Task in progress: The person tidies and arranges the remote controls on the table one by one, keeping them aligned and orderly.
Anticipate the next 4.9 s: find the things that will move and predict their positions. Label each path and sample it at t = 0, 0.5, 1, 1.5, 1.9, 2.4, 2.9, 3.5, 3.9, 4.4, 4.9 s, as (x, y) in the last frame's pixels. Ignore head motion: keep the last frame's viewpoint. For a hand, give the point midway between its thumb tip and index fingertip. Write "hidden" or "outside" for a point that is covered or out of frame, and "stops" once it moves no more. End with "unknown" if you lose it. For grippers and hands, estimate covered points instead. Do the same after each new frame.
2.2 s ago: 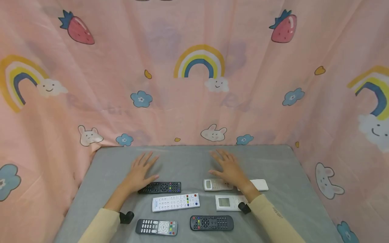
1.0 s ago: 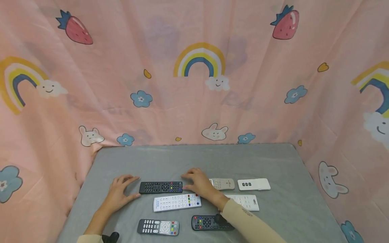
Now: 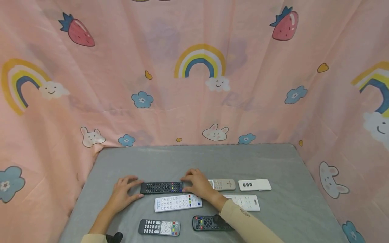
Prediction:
long black remote control: (162, 188) (162, 187) (163, 186) (169, 178) (173, 175) (177, 172) (179, 168) stops
left hand: (149, 187) (150, 189) (150, 187) (155, 184) (161, 184) (167, 184) (170, 181) (172, 181) (173, 180) (174, 181) (176, 182)
right hand: (187, 184) (187, 184) (188, 182) (193, 170) (197, 165) (198, 159) (199, 155) (196, 152) (195, 151) (191, 150) (189, 149)

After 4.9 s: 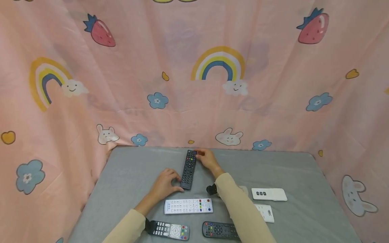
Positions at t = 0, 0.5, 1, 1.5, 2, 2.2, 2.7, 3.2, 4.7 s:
left hand: (188, 185) (187, 186) (187, 185) (187, 184) (188, 184) (188, 184) (185, 180) (183, 185) (174, 202)
right hand: (201, 152) (198, 152) (197, 152) (197, 152) (197, 153) (197, 153) (200, 151) (208, 153) (215, 204)

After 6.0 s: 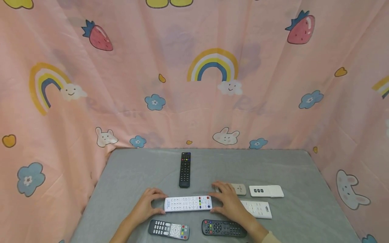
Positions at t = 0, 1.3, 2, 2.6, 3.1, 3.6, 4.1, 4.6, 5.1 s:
long white remote with colored buttons: (188, 204) (194, 188) (196, 182) (198, 179) (200, 178) (201, 175) (202, 173) (201, 172) (200, 170)
left hand: (173, 204) (180, 194) (183, 193) (186, 191) (193, 194) (198, 189) (201, 186) (203, 184) (203, 183)
right hand: (214, 202) (220, 179) (219, 170) (219, 165) (217, 160) (215, 157) (214, 155) (211, 153) (209, 153)

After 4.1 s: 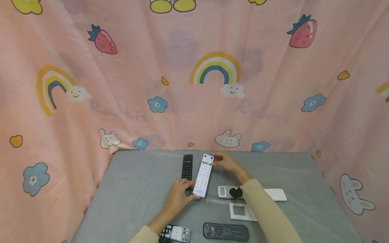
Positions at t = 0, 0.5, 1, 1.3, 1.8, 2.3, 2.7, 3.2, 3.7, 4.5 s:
long white remote with colored buttons: (204, 175) (202, 172) (201, 169) (201, 168) (199, 168) (200, 168) (200, 168) (199, 169) stops
left hand: (203, 188) (204, 186) (205, 185) (205, 184) (204, 184) (205, 184) (205, 184) (204, 183) (195, 186) (213, 187)
right hand: (216, 158) (213, 156) (211, 155) (210, 154) (210, 154) (211, 155) (211, 156) (212, 155) (219, 159) (251, 182)

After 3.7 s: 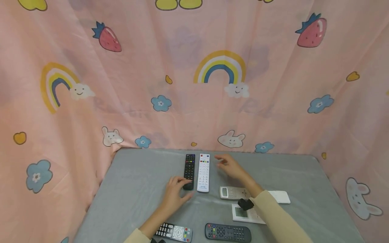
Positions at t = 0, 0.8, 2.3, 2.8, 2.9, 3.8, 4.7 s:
small beige remote with display: (235, 193) (235, 193) (235, 193) (236, 195) (236, 194) (232, 180) (228, 175)
left hand: (198, 187) (216, 188) (228, 191) (228, 191) (228, 189) (224, 172) (223, 164)
right hand: (222, 159) (254, 184) (253, 192) (253, 192) (253, 191) (249, 184) (240, 183)

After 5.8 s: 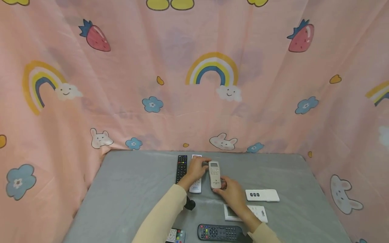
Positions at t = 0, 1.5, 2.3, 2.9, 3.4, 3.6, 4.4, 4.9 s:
left hand: (215, 162) (212, 163) (212, 162) (180, 184) (161, 217) (158, 225) (157, 231) (161, 226)
right hand: (222, 182) (218, 184) (221, 183) (206, 206) (191, 228) (189, 231) (188, 235) (191, 229)

